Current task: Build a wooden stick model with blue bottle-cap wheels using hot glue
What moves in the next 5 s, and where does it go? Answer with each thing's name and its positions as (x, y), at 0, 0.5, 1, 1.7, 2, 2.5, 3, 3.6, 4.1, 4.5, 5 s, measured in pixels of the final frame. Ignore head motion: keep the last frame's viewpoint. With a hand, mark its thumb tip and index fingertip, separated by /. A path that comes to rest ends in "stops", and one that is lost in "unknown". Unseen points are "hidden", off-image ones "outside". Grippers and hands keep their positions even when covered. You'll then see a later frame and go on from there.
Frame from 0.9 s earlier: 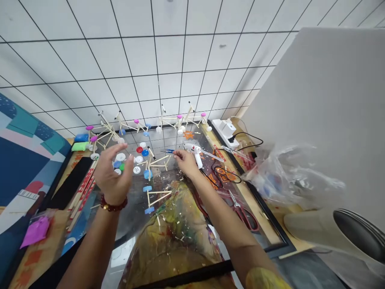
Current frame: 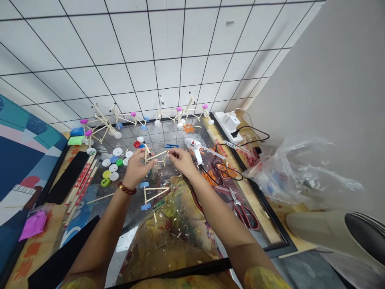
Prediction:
left hand: (157, 160)/(154, 156) (156, 159)/(156, 158) (156, 159)/(156, 158) (157, 161)/(153, 153) (154, 167)/(146, 151) (151, 168)/(148, 157) (151, 168)/(149, 158) (153, 170)/(146, 155) (154, 171)/(145, 154) (150, 169)/(145, 155) (151, 169)/(146, 155)
right hand: (168, 155)/(166, 154) (168, 155)/(165, 155) (168, 155)/(165, 155) (168, 157)/(166, 152) (168, 158)/(166, 151) (167, 156)/(166, 159) (165, 158)/(164, 158) (165, 158)/(166, 160) (167, 158)/(166, 160) stops

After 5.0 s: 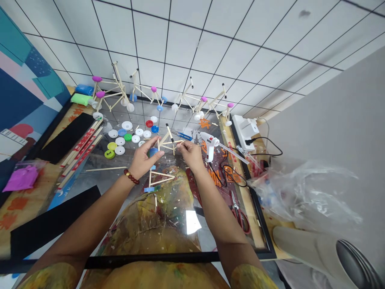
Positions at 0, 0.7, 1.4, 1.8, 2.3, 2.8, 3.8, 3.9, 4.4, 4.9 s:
left hand: (163, 152)/(159, 137) (164, 154)/(158, 133) (169, 142)/(166, 123) (165, 144)/(166, 135) (166, 145)/(160, 123) (179, 152)/(176, 147) (162, 153)/(158, 135) (163, 153)/(158, 136) (165, 154)/(161, 138) (158, 145)/(155, 133)
right hand: (178, 145)/(179, 151) (178, 147)/(176, 140) (181, 145)/(176, 141) (180, 145)/(177, 146) (179, 147)/(176, 145) (180, 147)/(176, 144) (182, 147)/(177, 146) (182, 147)/(178, 147) (182, 146)/(178, 146) (183, 147)/(177, 144)

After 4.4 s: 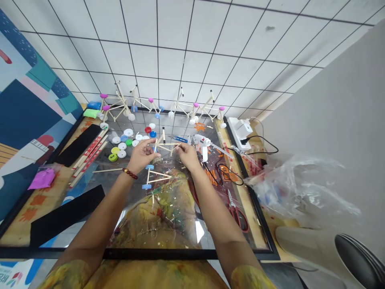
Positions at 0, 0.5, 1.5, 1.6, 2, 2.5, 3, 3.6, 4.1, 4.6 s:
left hand: (161, 155)/(157, 141) (153, 146)/(150, 136) (174, 152)/(181, 144) (173, 152)/(178, 143) (173, 149)/(174, 139) (175, 147)/(176, 143) stops

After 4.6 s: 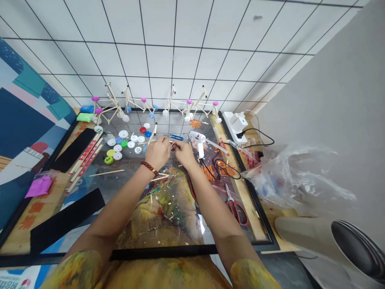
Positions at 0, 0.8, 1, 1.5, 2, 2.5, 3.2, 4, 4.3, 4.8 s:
left hand: (169, 146)/(169, 141) (171, 145)/(168, 143) (171, 145)/(169, 143) (171, 146)/(169, 143) (171, 146)/(168, 143) (169, 145)/(168, 143) (169, 145)/(168, 143) (161, 151)/(164, 146) (151, 142)/(146, 127) (160, 142)/(160, 134)

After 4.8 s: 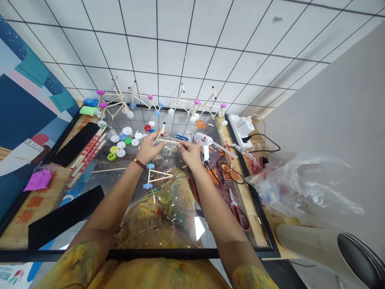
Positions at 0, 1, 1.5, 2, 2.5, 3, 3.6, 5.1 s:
left hand: (166, 142)/(166, 133) (167, 141)/(167, 137) (165, 143)/(161, 126) (160, 141)/(163, 135) stops

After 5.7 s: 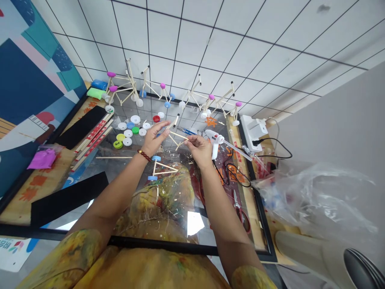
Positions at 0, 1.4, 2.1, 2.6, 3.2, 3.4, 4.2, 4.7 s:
left hand: (170, 131)/(171, 123) (169, 131)/(171, 126) (175, 142)/(179, 138) (183, 142)/(183, 130) (186, 141)/(183, 134) stops
right hand: (184, 142)/(186, 139) (184, 143)/(186, 136) (185, 143)/(185, 136) (185, 142)/(185, 134) (186, 142)/(185, 134) (186, 142)/(185, 134) (195, 158)/(194, 158) (209, 145)/(211, 145)

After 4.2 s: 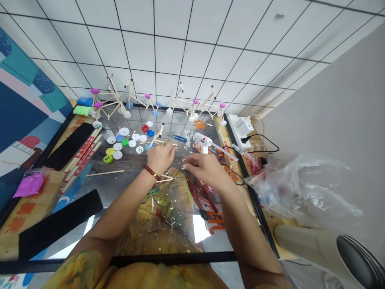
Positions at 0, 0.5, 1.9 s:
white hot glue gun: (204, 141) (203, 142) (201, 150)
right hand: (185, 164)/(184, 164) (198, 149)/(201, 149) (198, 157)/(194, 158)

